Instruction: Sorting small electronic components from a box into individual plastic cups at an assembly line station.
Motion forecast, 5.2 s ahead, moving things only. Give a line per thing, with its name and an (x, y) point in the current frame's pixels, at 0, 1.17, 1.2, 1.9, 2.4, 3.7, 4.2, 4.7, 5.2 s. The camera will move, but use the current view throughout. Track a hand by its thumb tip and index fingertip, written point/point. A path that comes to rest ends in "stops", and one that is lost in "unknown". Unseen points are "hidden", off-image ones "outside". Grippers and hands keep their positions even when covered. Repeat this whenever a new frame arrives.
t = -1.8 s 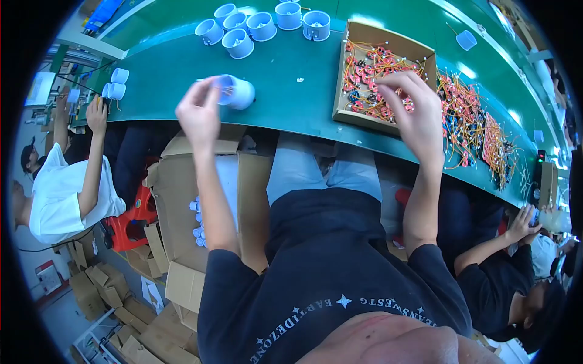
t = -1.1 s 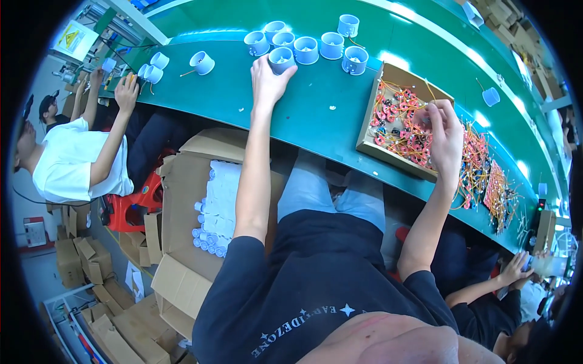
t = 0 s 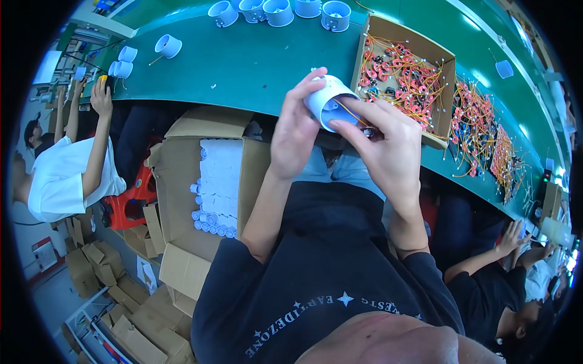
light blue plastic cup: (332, 103) (309, 101) (308, 101) (315, 118) (311, 120) (324, 114) (321, 121) (334, 114) (314, 123)
small round component with orange wires: (364, 127) (344, 119) (343, 119) (332, 122) (331, 120) (324, 115) (325, 117) (335, 112) hidden
left hand: (320, 119)/(307, 73) (277, 90)/(299, 67) (277, 90)/(299, 68) (293, 94)/(317, 89) (285, 91)/(321, 101) (329, 124)/(310, 92) (318, 123)/(311, 113) (325, 135)/(313, 97) (320, 129)/(306, 94)
right hand: (342, 121)/(348, 109) (331, 125)/(336, 106) (332, 125)/(337, 104) (329, 129)/(341, 106) (328, 127)/(338, 102) (330, 136)/(324, 95) (327, 138)/(328, 95) (332, 134)/(333, 92) (323, 142)/(309, 111)

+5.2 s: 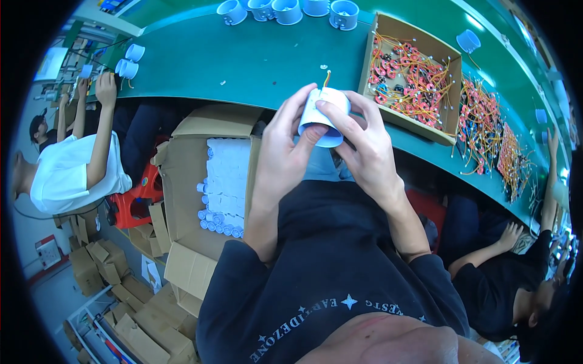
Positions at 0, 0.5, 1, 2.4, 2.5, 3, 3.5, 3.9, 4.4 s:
light blue plastic cup: (324, 116) (331, 108) (346, 132) (188, 40) stops
light blue plastic cup: (343, 15) (343, 15) (343, 15) (343, 15) (343, 15) (332, 54) (323, 96) (326, 101) (339, 115)
small round component with orange wires: hidden hidden hidden (406, 74) (415, 66) (440, 73) (461, 75) (465, 82) (462, 88)
left hand: (329, 124)/(314, 90) (335, 109)/(324, 80) (348, 153)/(342, 98) (226, 7)/(211, 4) (305, 14)/outside (344, 71)/(332, 40) (346, 109)/(318, 75) (350, 123)/(327, 74) (315, 106)/(335, 80)
right hand: (332, 138)/(319, 106) (336, 128)/(329, 98) (357, 148)/(345, 124) (403, 80)/(409, 76) (412, 71)/(419, 68) (433, 81)/(436, 71) (456, 80)/(458, 69) (466, 86)/(465, 74) (461, 91)/(459, 80)

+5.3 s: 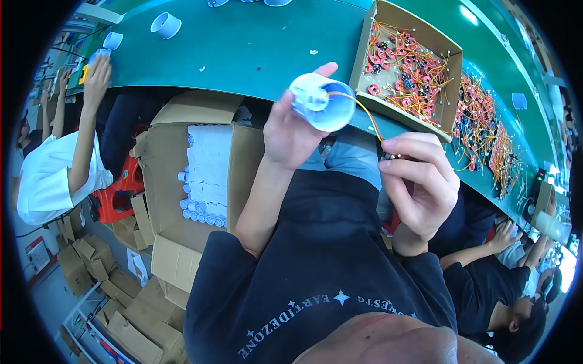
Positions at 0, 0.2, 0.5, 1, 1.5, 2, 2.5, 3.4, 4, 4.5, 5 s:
light blue plastic cup: (322, 102) (311, 101) (316, 108) (322, 114) (322, 116) (328, 118) (328, 118) (331, 114) (343, 95) (329, 98) (331, 117)
small round component with orange wires: (390, 156) (376, 159) (356, 153) (341, 128) (334, 120) (336, 122) (335, 118) (332, 112) (342, 96) hidden hidden
left hand: (279, 81)/(325, 69) (268, 80)/(327, 78) (269, 79)/(333, 86) (255, 93)/(340, 81) (285, 89)/(315, 78) (296, 87)/(330, 87) (293, 83)/(333, 89) (292, 72)/(330, 83) (345, 108)/(334, 98) (322, 106)/(311, 67) (323, 121)/(324, 86)
right hand: (384, 172)/(384, 163) (375, 174)/(373, 167) (358, 169)/(351, 163) (340, 144)/(349, 128) (331, 130)/(342, 119) (339, 115)/(353, 121) (334, 130)/(344, 121) (324, 144)/(343, 86) (332, 119)/(358, 73) (324, 130)/(340, 79) (326, 145)/(328, 105)

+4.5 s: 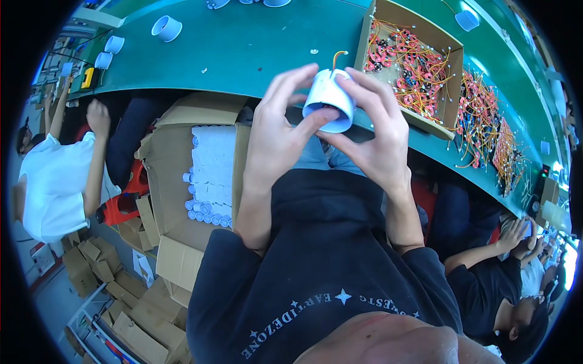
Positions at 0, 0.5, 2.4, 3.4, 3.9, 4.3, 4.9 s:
light blue plastic cup: (329, 100) (332, 119) (165, 33) stops
circuit board panel with wires: (504, 149) (504, 149) (504, 149) (509, 146) (523, 152) (523, 136) (533, 127)
left hand: (323, 107)/(310, 69) (325, 122)/(325, 87) (298, 139)/(295, 133) (314, 133)/(313, 128) (308, 134)/(304, 122) (375, 148)/(381, 137) (514, 92)/(512, 88)
right hand: (326, 131)/(339, 80) (329, 146)/(329, 107) (409, 75)/(420, 72) (494, 150)/(507, 142) (537, 164)/(543, 163) (545, 163)/(546, 160) (538, 143)/(536, 135)

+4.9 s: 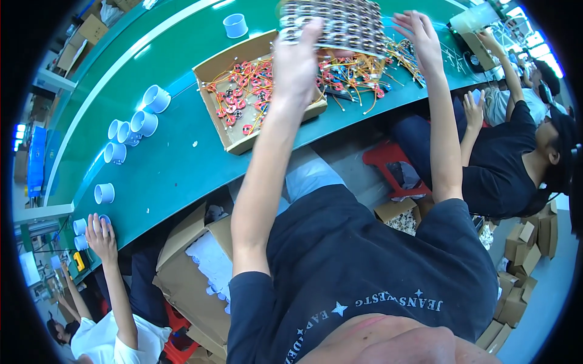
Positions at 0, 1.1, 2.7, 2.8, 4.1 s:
circuit board panel with wires: (332, 27) (100, 266) hidden hidden hidden
left hand: (314, 22)/(319, 19) (113, 284)/(107, 268) (122, 228)/(118, 227) (116, 222)/(114, 222) (262, 250)/(255, 250)
right hand: (406, 19)/(401, 16) (455, 24)/(454, 18) (141, 171)/(143, 164) (143, 157)/(146, 150) (186, 177)/(175, 165)

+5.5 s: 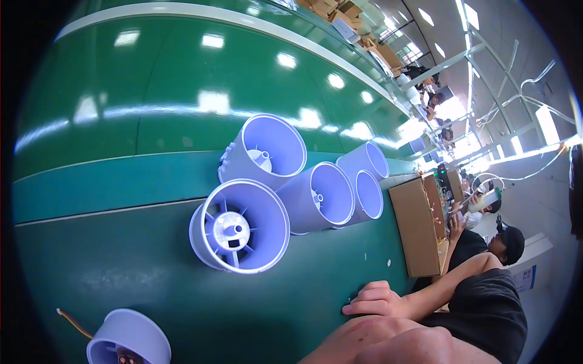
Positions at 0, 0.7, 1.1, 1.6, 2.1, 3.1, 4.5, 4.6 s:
light blue plastic cup: (364, 162) (364, 162) (364, 162) (364, 162) (364, 162) (328, 158) (419, 157) (419, 158)
left hand: (266, 202)/(255, 194) (205, 229)/(189, 215) (228, 362)/outside unknown
right hand: (356, 335)/(348, 322) (334, 334)/(336, 317) (324, 323)/(328, 308) (329, 335)/(331, 321) (330, 332)/(333, 318) (387, 221)/(386, 213) (472, 182)/(471, 175) (470, 186)/(469, 181)

